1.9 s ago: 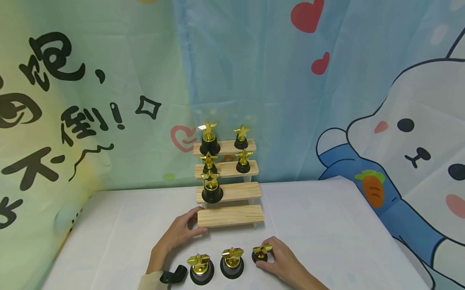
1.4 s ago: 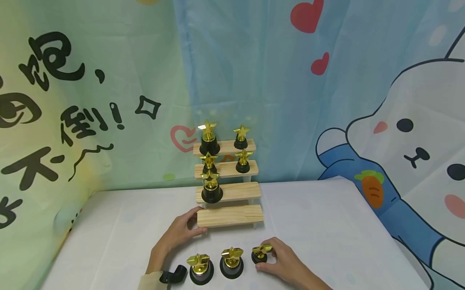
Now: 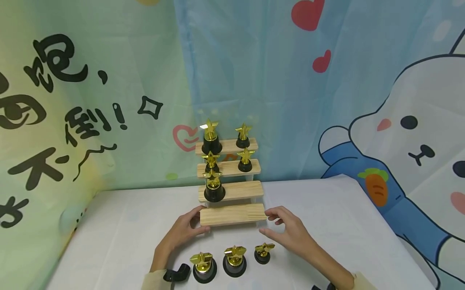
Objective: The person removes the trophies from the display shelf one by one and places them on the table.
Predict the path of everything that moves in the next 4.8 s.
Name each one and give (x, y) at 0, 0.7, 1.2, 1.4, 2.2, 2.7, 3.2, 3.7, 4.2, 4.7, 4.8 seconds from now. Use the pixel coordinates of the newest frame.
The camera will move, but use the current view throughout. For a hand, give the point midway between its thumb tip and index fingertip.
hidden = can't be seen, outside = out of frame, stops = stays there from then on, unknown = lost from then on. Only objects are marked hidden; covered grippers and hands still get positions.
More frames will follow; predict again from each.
large gold star trophy: (214, 187) (214, 187) (214, 187) (214, 187) (213, 187) (213, 187) (214, 190) (214, 198) (219, 203) (229, 211) (230, 212)
right hand: (270, 217) (249, 199) (238, 187) (233, 185) (224, 185) (223, 186) (226, 190) (227, 197) (230, 200) (240, 209) (241, 211)

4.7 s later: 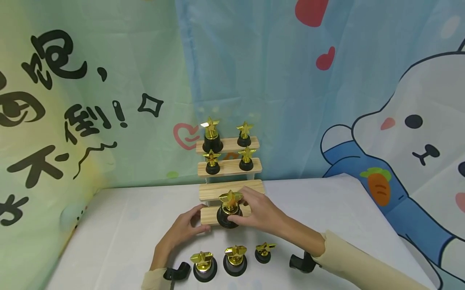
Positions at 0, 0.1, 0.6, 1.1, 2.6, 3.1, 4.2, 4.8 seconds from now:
large gold star trophy: (230, 210) (231, 212) (236, 220) (244, 222) (293, 228) (297, 235) (295, 244) (294, 248)
right hand: (241, 209) (242, 210) (245, 217) (253, 219) (298, 223) (302, 229) (301, 238) (300, 240)

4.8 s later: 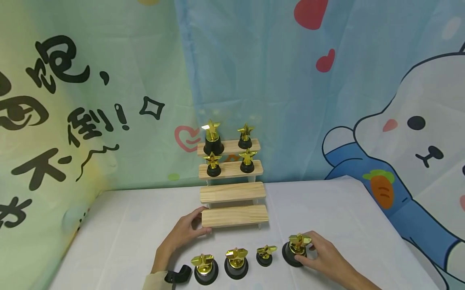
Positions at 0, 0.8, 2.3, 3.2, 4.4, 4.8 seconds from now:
small gold star trophy: (248, 161) (248, 161) (248, 161) (248, 161) (248, 164) (243, 169)
right hand: (301, 243) (302, 245) (288, 178) (256, 152) (255, 158) (251, 164)

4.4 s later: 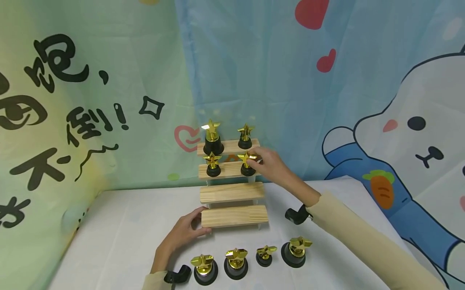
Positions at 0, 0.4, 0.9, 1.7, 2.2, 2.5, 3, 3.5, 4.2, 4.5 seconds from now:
small gold star trophy: (248, 164) (243, 170) (234, 182) (209, 231) (202, 260) (201, 268) (201, 285) stops
right hand: (255, 158) (251, 164) (241, 177) (219, 222) (212, 250) (210, 259) (211, 279) (212, 283) stops

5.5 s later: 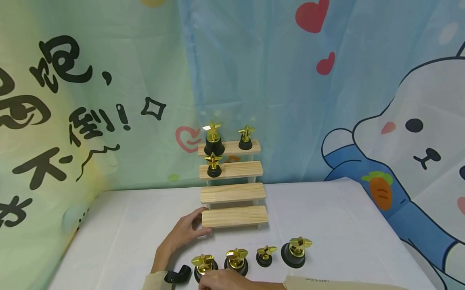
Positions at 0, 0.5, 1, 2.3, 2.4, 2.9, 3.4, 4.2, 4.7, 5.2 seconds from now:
small gold star trophy: (214, 165) (214, 165) (214, 165) (214, 165) (214, 165) (214, 165) (214, 164) (215, 166) (214, 174) (212, 197)
right hand: (212, 289) outside (217, 279) (233, 177) (233, 173) (226, 169) (224, 169) (225, 172) (225, 177) (223, 201)

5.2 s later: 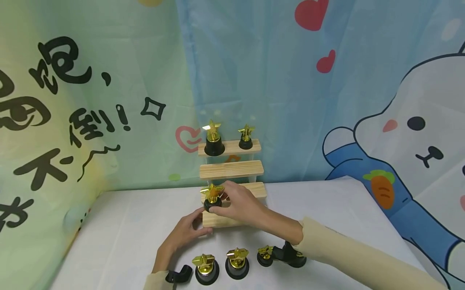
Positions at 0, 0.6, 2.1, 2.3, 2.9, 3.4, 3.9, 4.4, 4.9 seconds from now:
small gold star trophy: (212, 197) (214, 221) (235, 268) (238, 274) (237, 284) (237, 284) (237, 286) stops
right hand: (223, 201) (223, 222) (243, 263) (246, 268) (246, 280) (246, 281) (245, 284) stops

